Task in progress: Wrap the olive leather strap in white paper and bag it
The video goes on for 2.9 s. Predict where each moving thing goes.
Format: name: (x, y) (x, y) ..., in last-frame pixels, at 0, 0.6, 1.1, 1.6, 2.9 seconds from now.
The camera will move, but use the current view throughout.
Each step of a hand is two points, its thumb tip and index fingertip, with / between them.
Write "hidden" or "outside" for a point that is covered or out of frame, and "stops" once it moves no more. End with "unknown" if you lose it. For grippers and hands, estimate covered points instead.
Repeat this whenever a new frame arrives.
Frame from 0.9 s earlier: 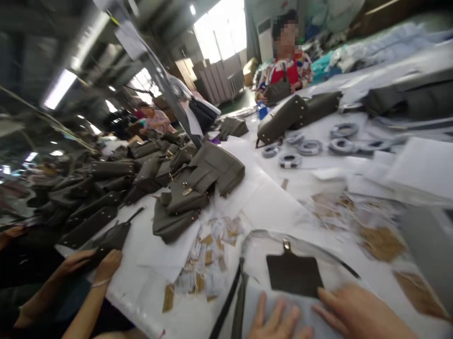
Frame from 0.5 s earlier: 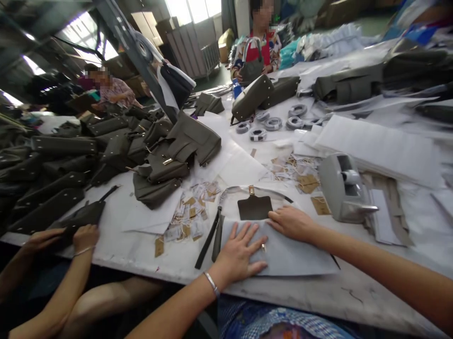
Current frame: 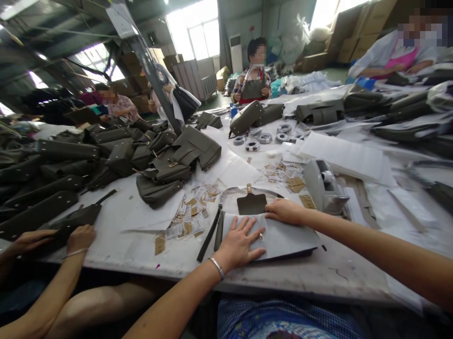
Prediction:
left hand: (265, 254)/(264, 230) (264, 254)/(264, 230) (265, 254)/(259, 237) (259, 257)/(266, 248) (261, 256)/(269, 249)
right hand: (266, 216)/(270, 216) (258, 209)/(252, 207) (268, 239)/(257, 239) (267, 240)/(258, 238) (273, 247)/(268, 231)

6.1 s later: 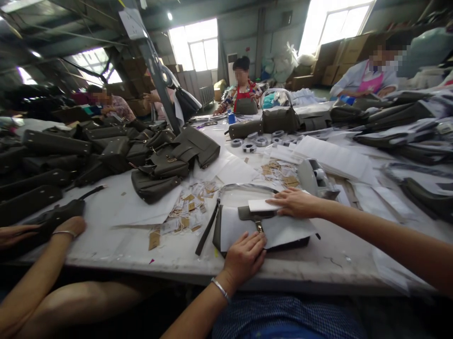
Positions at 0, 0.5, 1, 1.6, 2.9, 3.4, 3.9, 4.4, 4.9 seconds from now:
folded white foam pad: (273, 204) (264, 229) (263, 228) (261, 227) (263, 228) (270, 225) (275, 223) (266, 225) (266, 223)
white foam roll: hidden hidden hidden hidden outside (320, 290) (256, 255) (279, 245) (279, 245)
left hand: (265, 253)/(268, 241) (265, 254)/(267, 246) (263, 253)/(265, 247) (267, 241)/(262, 216) (265, 248)/(274, 230) (258, 242)/(269, 226) (255, 250)/(272, 226) (254, 247)/(269, 229) (260, 250)/(269, 227)
right hand: (278, 212)/(266, 201) (265, 247)/(251, 227) (261, 241)/(249, 228) (264, 236)/(254, 230) outside (327, 299)/(309, 282) (265, 257)/(257, 252) (312, 251)/(296, 242) (311, 244)/(304, 240)

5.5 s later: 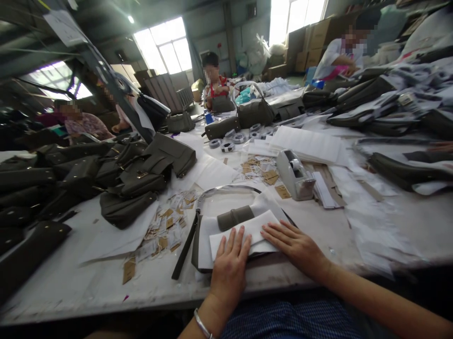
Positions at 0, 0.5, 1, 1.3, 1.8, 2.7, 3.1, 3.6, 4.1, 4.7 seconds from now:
olive leather handbag: (241, 233) (240, 235) (239, 235) (236, 236) (238, 233) (239, 232) (236, 234) (231, 234) (234, 231) (239, 242)
folded white foam pad: (245, 234) (245, 237) (242, 236) (236, 236) (239, 237) (239, 236) (237, 235) (230, 231) (233, 229) (243, 244)
thin translucent paper strip: hidden hidden hidden hidden (375, 226) (373, 222) (329, 254) (291, 256) (295, 260) (273, 218)
left hand: (244, 255)/(252, 236) (257, 253)/(262, 237) (249, 254)/(260, 238) (253, 255)/(253, 236) (248, 251)/(258, 237) (250, 251)/(258, 236) (247, 249)/(254, 234) (240, 246)/(241, 229) (245, 249)/(248, 231) (252, 264)/(261, 250)
right hand: (280, 241)/(262, 234) (297, 241)/(292, 223) (284, 235)/(275, 226) (277, 228)/(274, 222) (364, 209)/(355, 202) (377, 197)/(368, 197) (319, 249)/(308, 247) (280, 255)/(279, 230) (269, 210)/(268, 204) (250, 205)/(256, 204)

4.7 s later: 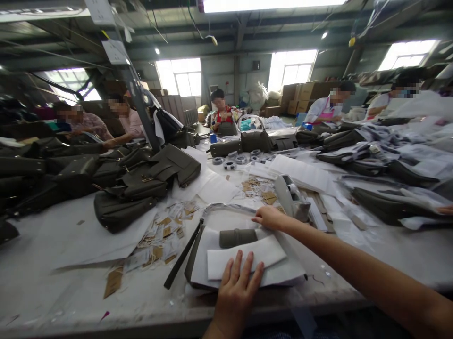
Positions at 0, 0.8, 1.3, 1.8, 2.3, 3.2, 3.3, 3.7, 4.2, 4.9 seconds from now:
olive leather handbag: (242, 254) (241, 252) (241, 247) (237, 238) (237, 236) (239, 237) stops
folded white foam pad: (246, 257) (245, 255) (244, 251) (240, 240) stops
thin translucent paper strip: (273, 235) (254, 214) (257, 206) (264, 251) (273, 259) (273, 256) (273, 254) (271, 247) stops
left hand: (254, 278)/(263, 264) (253, 275)/(262, 261) (250, 270)/(260, 258) (248, 259)/(254, 246) (247, 258)/(255, 244) (267, 263)/(263, 243) stops
right hand: (251, 221)/(256, 221) (252, 213)/(254, 211) (254, 201)/(253, 194) (278, 247)/(267, 229) (286, 271)/(270, 266) (281, 292)/(274, 281) (281, 283)/(274, 273) (252, 232)/(246, 221) (254, 227)/(256, 229) (283, 283)/(274, 277)

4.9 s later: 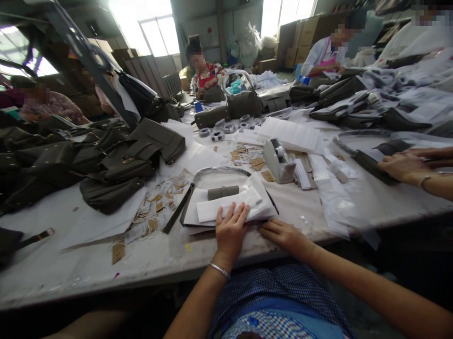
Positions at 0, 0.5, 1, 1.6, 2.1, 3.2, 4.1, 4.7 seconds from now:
right hand: (265, 234)/(258, 231) (267, 243)/(261, 242) (270, 248)/(262, 248) (272, 250)/(264, 250) (269, 252)/(262, 252) (269, 222)/(255, 213) (267, 248)/(256, 248) (274, 258)/(259, 260)

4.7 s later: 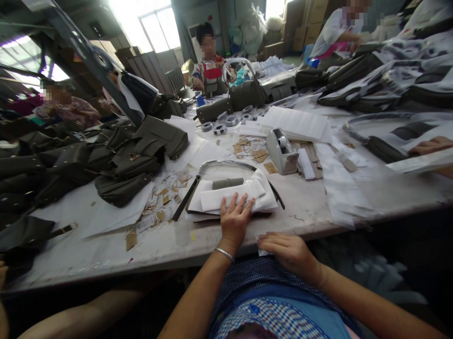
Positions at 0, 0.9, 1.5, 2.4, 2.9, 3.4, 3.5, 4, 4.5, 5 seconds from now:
piece of clear tape: hidden hidden hidden hidden (293, 164) (296, 171) (300, 170) (273, 199) (250, 197) (249, 197)
right hand: (272, 245)/(258, 246) (248, 194)/(249, 195) (260, 172)/(257, 170) unknown

